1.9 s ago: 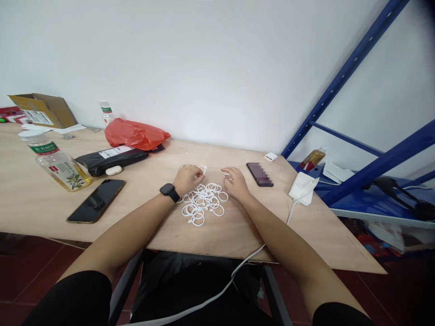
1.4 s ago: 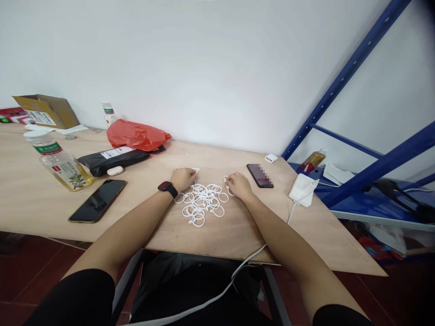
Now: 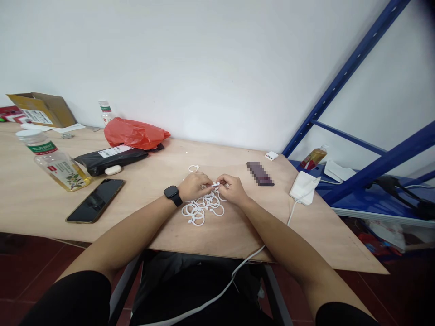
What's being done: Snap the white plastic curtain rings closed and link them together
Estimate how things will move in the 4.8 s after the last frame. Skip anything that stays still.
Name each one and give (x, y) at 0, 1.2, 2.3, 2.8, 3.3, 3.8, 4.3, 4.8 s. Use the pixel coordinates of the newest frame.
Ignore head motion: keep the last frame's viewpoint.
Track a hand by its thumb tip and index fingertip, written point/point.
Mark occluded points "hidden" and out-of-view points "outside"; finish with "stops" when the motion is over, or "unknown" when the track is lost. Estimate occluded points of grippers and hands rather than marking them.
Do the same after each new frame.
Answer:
white plastic curtain ring: (215, 185) (188, 168) stops
white plastic curtain ring: hidden (231, 189) (213, 183) (214, 186) (216, 188) (214, 184) stops
left hand: (215, 187)/(213, 187) (201, 177)/(200, 177) (215, 185)/(211, 187) (216, 188)/(212, 190) (218, 191)/(213, 190) (216, 186)/(212, 188) stops
right hand: (220, 186)/(216, 185) (231, 185)/(227, 183) (216, 184)/(213, 182) (218, 187)/(215, 186) (222, 185)/(218, 187) (217, 185)/(212, 183) stops

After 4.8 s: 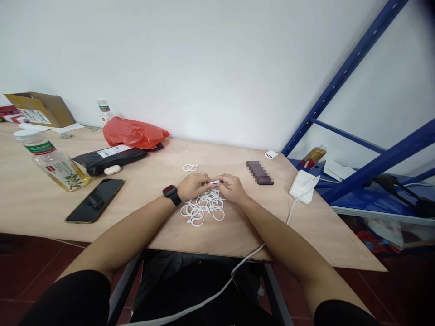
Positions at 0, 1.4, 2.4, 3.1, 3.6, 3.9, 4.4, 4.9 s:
white plastic curtain ring: (215, 183) (194, 172) hidden hidden hidden hidden hidden hidden
white plastic curtain ring: hidden (218, 181) (209, 182) (209, 177) (196, 170) hidden hidden hidden
left hand: (216, 185)/(212, 187) (211, 187)/(210, 187) (206, 183)/(207, 183) (206, 179)/(208, 177) (196, 171)/(196, 166) (208, 181)/(212, 180) (210, 182)/(214, 179) (207, 182)/(210, 181)
right hand: (219, 183)/(212, 183) (220, 177)/(217, 177) (211, 183)/(207, 181) (217, 177)/(212, 172) (214, 189)/(211, 190) (214, 182)/(213, 183) (213, 181)/(211, 181) (210, 184)/(208, 183)

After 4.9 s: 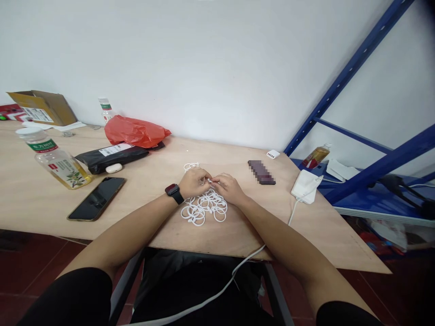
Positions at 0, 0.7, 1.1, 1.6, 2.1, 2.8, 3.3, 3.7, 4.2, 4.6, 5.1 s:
white plastic curtain ring: (210, 181) (211, 178) (196, 168) hidden hidden hidden hidden hidden hidden hidden hidden
white plastic curtain ring: hidden hidden (215, 185) (214, 175) (214, 178) (215, 179) (218, 182) (206, 169) (203, 171) hidden hidden
white plastic curtain ring: hidden hidden hidden hidden hidden hidden hidden (226, 193) (223, 186) (213, 181) (209, 179)
left hand: (208, 182)/(211, 181) (206, 179)/(213, 177) (196, 171)/(198, 166) (204, 173)/(206, 166) (211, 178)/(212, 177) (212, 180)/(211, 180) (215, 185)/(214, 185) (206, 173)/(205, 173) (204, 173)/(204, 168) (212, 181)/(216, 181) (206, 181)/(210, 181)
right hand: (211, 183)/(209, 183) (217, 178)/(213, 177) (214, 189)/(213, 185) (218, 178)/(214, 178) (214, 182)/(212, 175) (218, 181)/(215, 182) (222, 183)/(218, 185) (225, 181)/(217, 174) (224, 184)/(221, 184) (217, 181)/(214, 182) (212, 184)/(210, 182)

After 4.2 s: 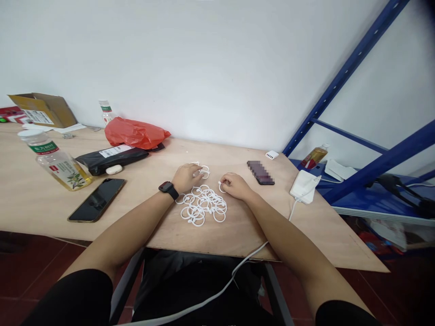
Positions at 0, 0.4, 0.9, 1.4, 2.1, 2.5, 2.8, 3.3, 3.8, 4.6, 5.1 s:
white plastic curtain ring: (223, 187) (213, 182) (208, 180) (208, 181) (210, 176) (210, 176) hidden hidden hidden hidden hidden
white plastic curtain ring: hidden hidden hidden hidden (204, 189) (206, 187) (205, 180) (208, 182) (212, 180) (216, 176) (216, 173)
left hand: (204, 174)/(203, 169) (212, 181)/(216, 182) (206, 182)/(210, 182) (204, 180)/(210, 182) (205, 188)/(206, 188) (207, 184)/(207, 185) (208, 178)/(209, 179) (210, 178)/(211, 175) (207, 181)/(212, 179) (206, 186)/(212, 185) (210, 184)/(208, 186)
right hand: (224, 185)/(221, 185) (217, 181)/(213, 183) (211, 184)/(209, 182) (210, 185)/(208, 184) (217, 185)/(210, 179) (217, 185)/(213, 179) (216, 182)/(211, 178) (211, 187)/(210, 186) (214, 181)/(214, 183) (219, 179)/(219, 174) (219, 181)/(213, 176)

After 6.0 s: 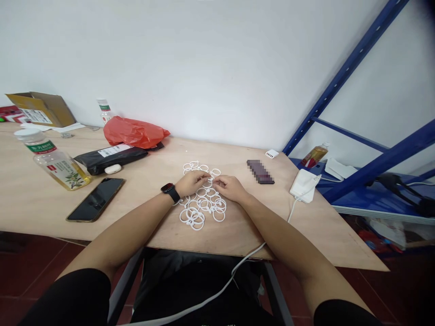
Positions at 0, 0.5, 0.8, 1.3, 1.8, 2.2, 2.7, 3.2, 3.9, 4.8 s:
white plastic curtain ring: (208, 182) (214, 183) (218, 183) (222, 175) hidden hidden hidden hidden hidden hidden
white plastic curtain ring: hidden hidden hidden (206, 189) (209, 183) (212, 182) (215, 184) (217, 174) hidden hidden
white plastic curtain ring: hidden hidden hidden hidden hidden hidden (212, 192) (211, 191) (210, 182) (218, 185)
left hand: (207, 179)/(211, 178) (211, 185)/(214, 184) (210, 186)/(214, 185) (204, 189)/(209, 187) (206, 181)/(207, 181) (211, 183)/(210, 184) (211, 185)/(211, 186) (211, 191)/(212, 189) (205, 181)/(207, 180) (198, 190)/(198, 187)
right hand: (215, 186)/(211, 182) (219, 184)/(214, 183) (222, 183)/(216, 184) (225, 173)/(219, 169) (215, 180)/(211, 176) (216, 183)/(211, 182) (223, 182)/(216, 184) (224, 176)/(215, 167) (215, 184)/(211, 179) (222, 182)/(215, 183)

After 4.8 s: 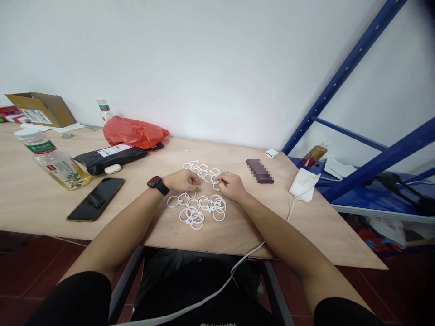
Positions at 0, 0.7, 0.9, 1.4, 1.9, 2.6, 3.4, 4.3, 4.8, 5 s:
white plastic curtain ring: (217, 185) (215, 173) hidden hidden hidden hidden hidden hidden hidden hidden
white plastic curtain ring: (192, 192) (200, 184) (202, 181) (207, 183) (210, 183) (211, 184) (206, 180) (209, 178) hidden hidden
white plastic curtain ring: (173, 201) (173, 201) (173, 201) (173, 201) (173, 201) (173, 201) (173, 201) (199, 184) (209, 181) (213, 182)
left hand: (198, 189)/(198, 187) (199, 180)/(202, 179) (202, 180)/(205, 179) (209, 179)/(213, 177) (208, 180)/(211, 180) (207, 181)/(210, 181) (201, 178)/(209, 177) (198, 181)/(200, 182) (209, 179)/(210, 175) (212, 181)/(211, 182)
right hand: (222, 182)/(215, 183) (220, 176)/(214, 170) (218, 177)/(213, 171) (213, 182)/(211, 182) (215, 182)/(213, 182) (215, 181)/(211, 181) (212, 184)/(208, 183) (215, 181)/(210, 180) stops

